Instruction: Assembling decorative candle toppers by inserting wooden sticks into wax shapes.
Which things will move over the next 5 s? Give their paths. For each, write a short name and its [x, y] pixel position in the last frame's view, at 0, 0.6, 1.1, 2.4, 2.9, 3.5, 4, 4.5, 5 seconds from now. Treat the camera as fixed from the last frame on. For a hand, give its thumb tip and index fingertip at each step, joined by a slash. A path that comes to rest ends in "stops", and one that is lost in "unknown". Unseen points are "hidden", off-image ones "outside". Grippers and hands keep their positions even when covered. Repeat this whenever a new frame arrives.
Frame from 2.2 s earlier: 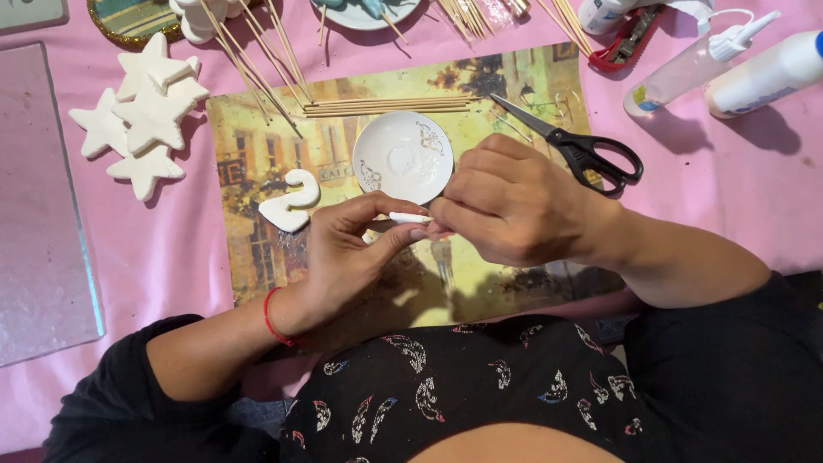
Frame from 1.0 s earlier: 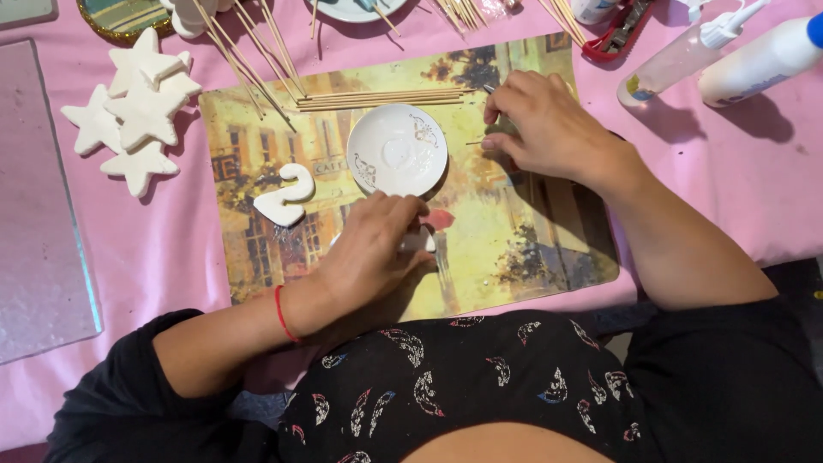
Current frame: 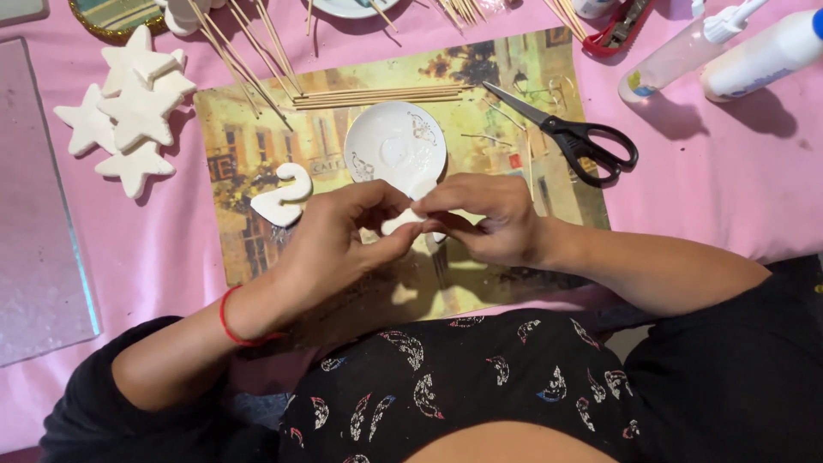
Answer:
wooden toothpick: [529, 157] hidden hidden hidden hidden [527, 154] [489, 93] [471, 188] [466, 211]
lump of white modelling paste: [401, 223] [398, 246] hidden hidden hidden hidden hidden hidden hidden
tiny white paste ball: hidden hidden hidden hidden hidden [417, 214] [419, 205] [421, 193] [419, 201]
left hand: [413, 233]/[408, 216] [392, 256]/[386, 249] [351, 228]/[333, 223] [418, 225]/[423, 229] [407, 218]/[414, 208] [421, 221]/[417, 198] [415, 168]/[414, 150] [421, 210]/[401, 168] [418, 218]/[400, 175]
right hand: [417, 223]/[417, 215] [505, 132]/[495, 151] [434, 187]/[447, 196] [458, 150]/[460, 145] [478, 126]/[482, 125] [537, 169]/[550, 185] [525, 114]/[512, 103] [491, 176]/[475, 181] [506, 197]/[480, 202]

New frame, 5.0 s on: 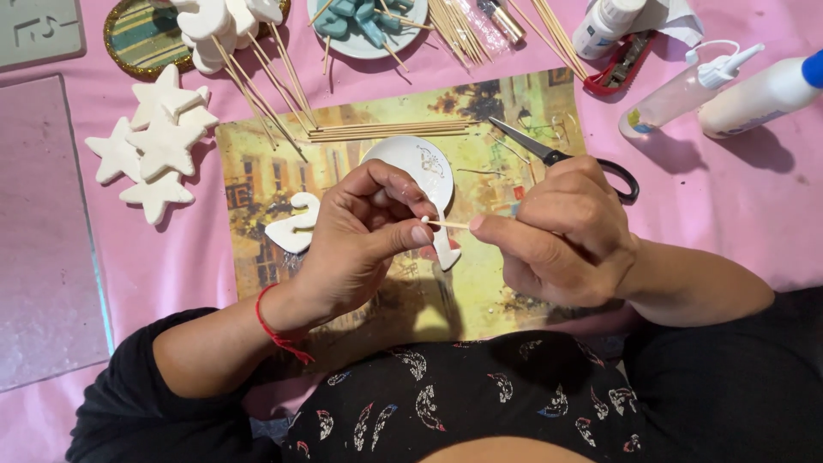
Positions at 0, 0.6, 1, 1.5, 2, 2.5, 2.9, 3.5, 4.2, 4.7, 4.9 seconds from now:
wooden toothpick: [468, 226] [467, 226] [456, 225] [464, 211] [466, 211] [464, 209] [458, 210] [463, 210] stops
left hand: [425, 234]/[409, 195] [426, 234]/[411, 198] [428, 230]/[409, 206] [431, 228]/[425, 209] [430, 226]/[425, 213] [428, 228]/[425, 216] [429, 226]/[428, 214] [422, 220]/[428, 206] [432, 239]/[430, 218] stops
right hand: [505, 215]/[481, 219] [496, 213]/[474, 220] [478, 214]/[459, 216] [484, 195]/[476, 201] [476, 204]/[476, 199] [473, 194]/[472, 195] [479, 190]/[470, 198] [471, 201]/[473, 195] [479, 207]/[474, 204] [475, 204]/[475, 199] [477, 198]/[478, 199]

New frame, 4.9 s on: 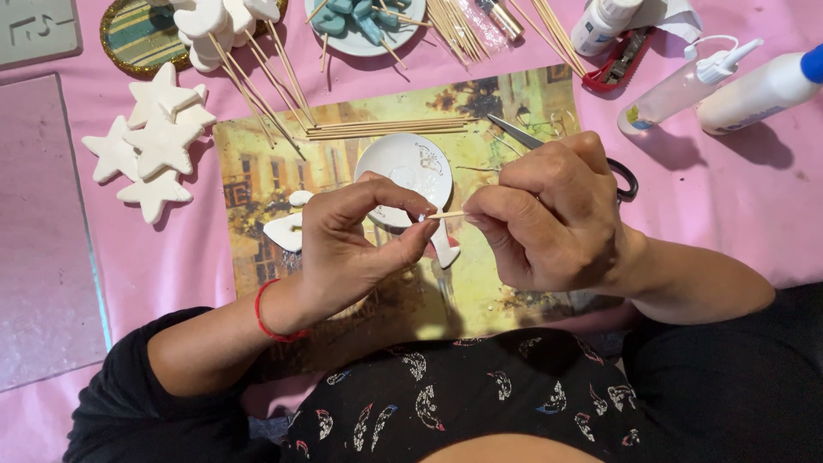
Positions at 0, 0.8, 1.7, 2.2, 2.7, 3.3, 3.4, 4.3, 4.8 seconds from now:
wooden toothpick: [459, 213] [475, 229] [461, 224] [463, 194] [473, 192] [476, 203] [482, 195] [486, 231] [479, 226]
tiny white paste ball: [422, 217] [427, 229] [426, 225] [433, 217] [430, 206] [411, 200] [421, 199] [426, 197] [424, 192]
left hand: [429, 234]/[425, 219] [433, 248]/[437, 225] [435, 246]/[435, 222] [425, 231]/[430, 217] [422, 221]/[425, 211] [411, 210]/[409, 202] [418, 213]/[417, 202] stops
right hand: [473, 196]/[474, 196] [494, 226]/[493, 221] [469, 219]/[474, 217] [469, 184]/[471, 190] [488, 179]/[498, 190] [495, 190]/[502, 201] [505, 181]/[517, 209] [479, 226]/[487, 226] [468, 216]/[478, 219]

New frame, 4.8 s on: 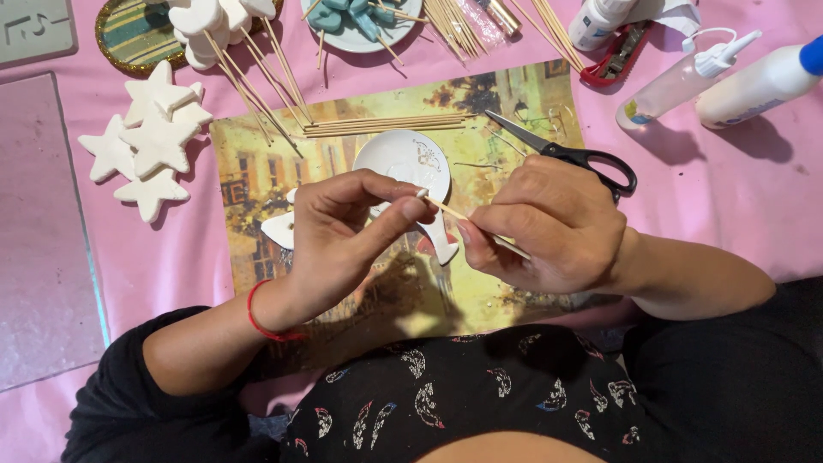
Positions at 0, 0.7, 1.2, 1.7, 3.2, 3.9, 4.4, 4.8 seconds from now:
wooden toothpick: [476, 226] [454, 186] [447, 187] [453, 197] [483, 203] [483, 203] [483, 203] hidden
tiny white paste ball: [422, 193] [418, 180] [423, 185] [426, 197] [415, 177] [409, 169] [413, 176] [415, 180]
short white wick string: [476, 163] [476, 163] [476, 163] [476, 163] hidden hidden [435, 183] [430, 190]
left hand: [415, 213]/[418, 204] [411, 191]/[415, 176] [414, 196]/[417, 177] [424, 216]/[419, 195] [407, 185]/[408, 175] [399, 179]/[400, 169] [405, 187]/[408, 177] [406, 192]/[410, 180]
right hand: [465, 217]/[475, 219] [458, 181]/[473, 177] [462, 181]/[462, 182] [451, 191]/[473, 194] [470, 161]/[478, 157] [486, 140]/[480, 146] [450, 190]/[459, 177] [440, 205]/[455, 190]

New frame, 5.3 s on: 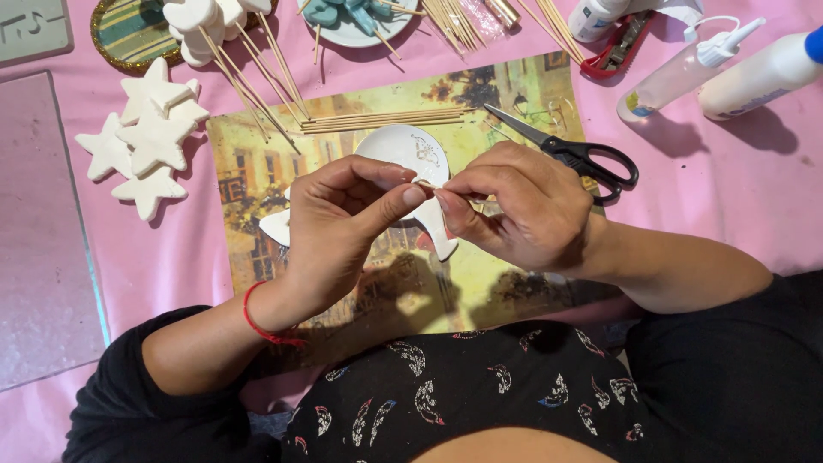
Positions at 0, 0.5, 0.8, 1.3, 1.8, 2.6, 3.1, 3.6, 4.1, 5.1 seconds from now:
left hand: [413, 197]/[407, 181] [419, 205]/[409, 181] [408, 194]/[409, 179] [410, 196]/[410, 179] [413, 198]/[414, 184] [423, 204]/[426, 192] [419, 197]/[418, 192] [402, 184]/[412, 181] [387, 159]/[383, 142] [392, 161]/[381, 155]
right hand: [436, 201]/[457, 184] [437, 203]/[458, 189] [442, 197]/[461, 182] [446, 183]/[449, 172] [432, 190]/[427, 167] [438, 201]/[430, 194] [429, 200]/[421, 191] [433, 182]/[421, 160] [432, 152]/[430, 151] [413, 161]/[430, 168]

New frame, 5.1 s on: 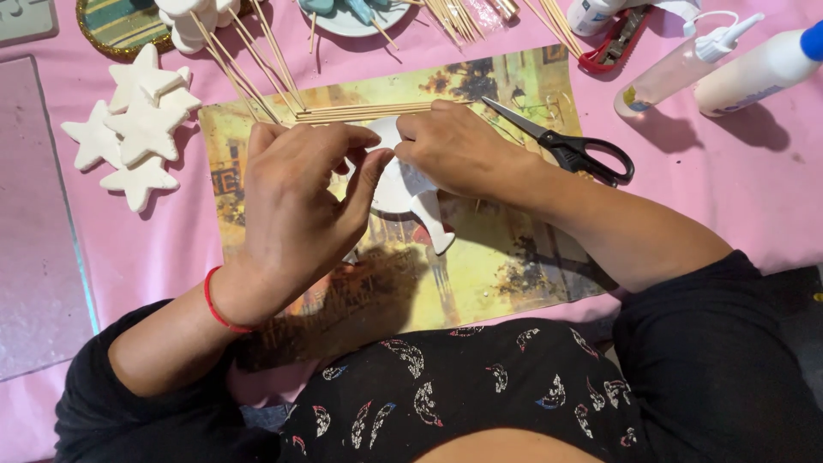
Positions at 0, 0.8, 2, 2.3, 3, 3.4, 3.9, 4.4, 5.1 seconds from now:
white wax number 1: [431, 221] [437, 225] [419, 189] [400, 163] [406, 209] stops
tiny white paste ball: hidden hidden [473, 178] [475, 180] [484, 227] [473, 221] [472, 217] [468, 211] [457, 213]
short white wick string: hidden hidden [459, 182] [459, 182] [468, 227] [462, 222] [461, 218] [459, 212] [452, 211]
left hand: [387, 149]/[377, 143] [445, 243]/[415, 212] [425, 200]/[425, 180] [407, 181]/[403, 151] [419, 232]/[423, 198] [422, 237]/[418, 207] [423, 236]/[419, 207] [423, 231]/[421, 204] [424, 226]/[417, 199]
right hand: [408, 151]/[425, 158] [414, 147]/[429, 153] [482, 180]/[478, 174] [482, 179]/[480, 173] [493, 225]/[493, 218] [482, 222]/[482, 214] [475, 216]/[483, 209] [474, 206]/[480, 200] [468, 205]/[470, 201]

